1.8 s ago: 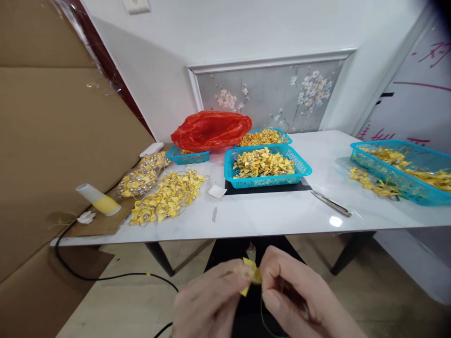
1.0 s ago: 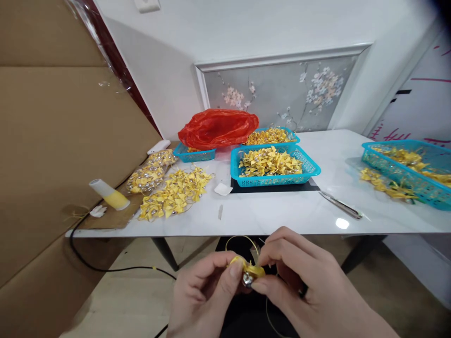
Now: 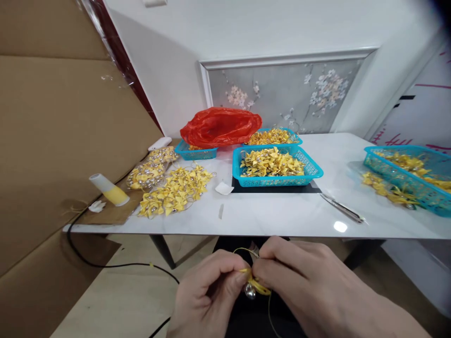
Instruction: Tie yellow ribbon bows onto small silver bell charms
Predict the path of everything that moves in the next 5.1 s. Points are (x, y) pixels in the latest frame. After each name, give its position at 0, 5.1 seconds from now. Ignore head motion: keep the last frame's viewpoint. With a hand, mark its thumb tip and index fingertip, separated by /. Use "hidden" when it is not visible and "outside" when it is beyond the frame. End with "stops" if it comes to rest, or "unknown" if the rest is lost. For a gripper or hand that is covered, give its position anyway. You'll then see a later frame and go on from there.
thin gold thread with needle: (269, 312) (276, 319)
right hand: (270, 268)/(257, 285) (282, 287)/(270, 293)

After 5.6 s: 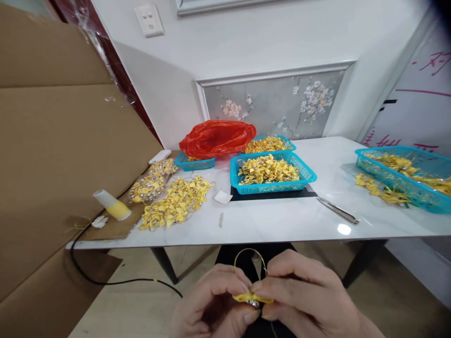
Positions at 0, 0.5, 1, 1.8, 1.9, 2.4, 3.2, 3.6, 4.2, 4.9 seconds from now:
yellow ribbon bow with silver bell and loop: (253, 298) (254, 298) (250, 283) (253, 272) (253, 270) (232, 258) (249, 262) (258, 264) (260, 267) (260, 269)
thin gold thread with needle: (273, 327) (265, 328) (273, 322) (273, 311) (277, 311) (285, 302) (279, 306) (277, 307) (275, 312) (273, 312)
right hand: (266, 306)/(252, 295) (249, 303)/(242, 303) (262, 273)/(267, 289) (283, 272)/(276, 284) (282, 266)/(277, 282) (270, 260)/(253, 260) (275, 257)/(258, 272) (277, 262)/(260, 271) (281, 267)/(267, 276) (281, 269)/(267, 280)

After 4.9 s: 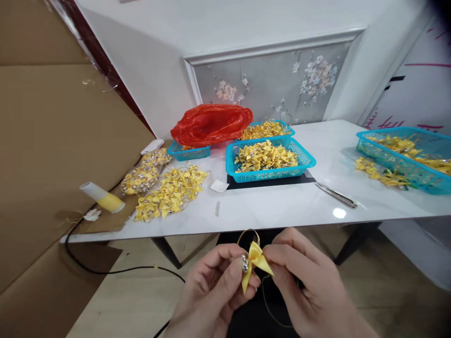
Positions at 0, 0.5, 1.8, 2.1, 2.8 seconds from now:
yellow ribbon bow with silver bell and loop: (253, 259) (256, 261) (250, 256) (208, 230) (261, 260)
thin gold thread with needle: (266, 302) (267, 304) (252, 305) (260, 297) (276, 279)
right hand: (275, 258)/(261, 270) (275, 259)/(262, 270) (250, 264)/(236, 280) unknown

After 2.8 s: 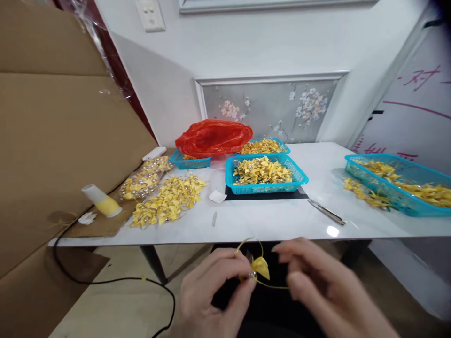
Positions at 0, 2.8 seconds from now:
yellow ribbon bow with silver bell and loop: (258, 268) (249, 272)
thin gold thread with needle: (271, 286) (260, 304)
left hand: (245, 276)/(256, 279) (252, 284)/(244, 274)
right hand: (290, 269)/(280, 261) (277, 271)/(267, 292)

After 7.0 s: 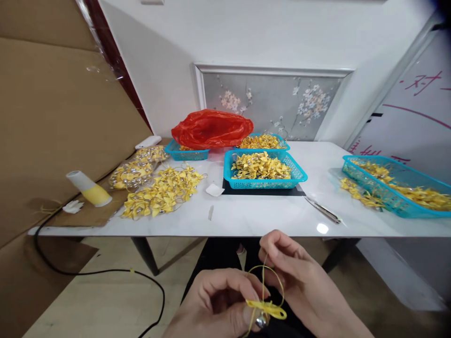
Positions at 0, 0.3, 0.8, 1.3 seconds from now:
yellow ribbon bow with silver bell and loop: (264, 310) (260, 304) (250, 293) (231, 260)
thin gold thread with needle: (264, 274) (272, 275) (292, 266) (221, 301)
left hand: (263, 308)/(259, 309) (259, 297)/(253, 294) (251, 281)/(242, 276) (231, 257)/(228, 259)
right hand: (269, 247)/(273, 258) (289, 238)/(292, 233) (345, 241)/(346, 245) (240, 296)/(248, 319)

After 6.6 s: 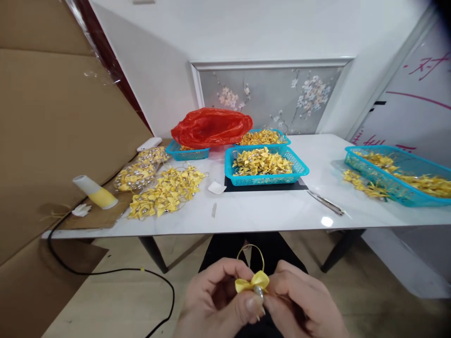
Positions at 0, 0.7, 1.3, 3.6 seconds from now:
yellow ribbon bow with silver bell and loop: (253, 284) (241, 279) (248, 258) hidden
thin gold thread with needle: hidden (262, 270) (260, 256) (278, 302)
left hand: (264, 290)/(254, 281) (251, 269)/(250, 252) (256, 255)/(243, 251) unknown
right hand: (262, 293)/(263, 318) (262, 269)/(246, 263) (255, 260)/(253, 272) (296, 275)/(273, 257)

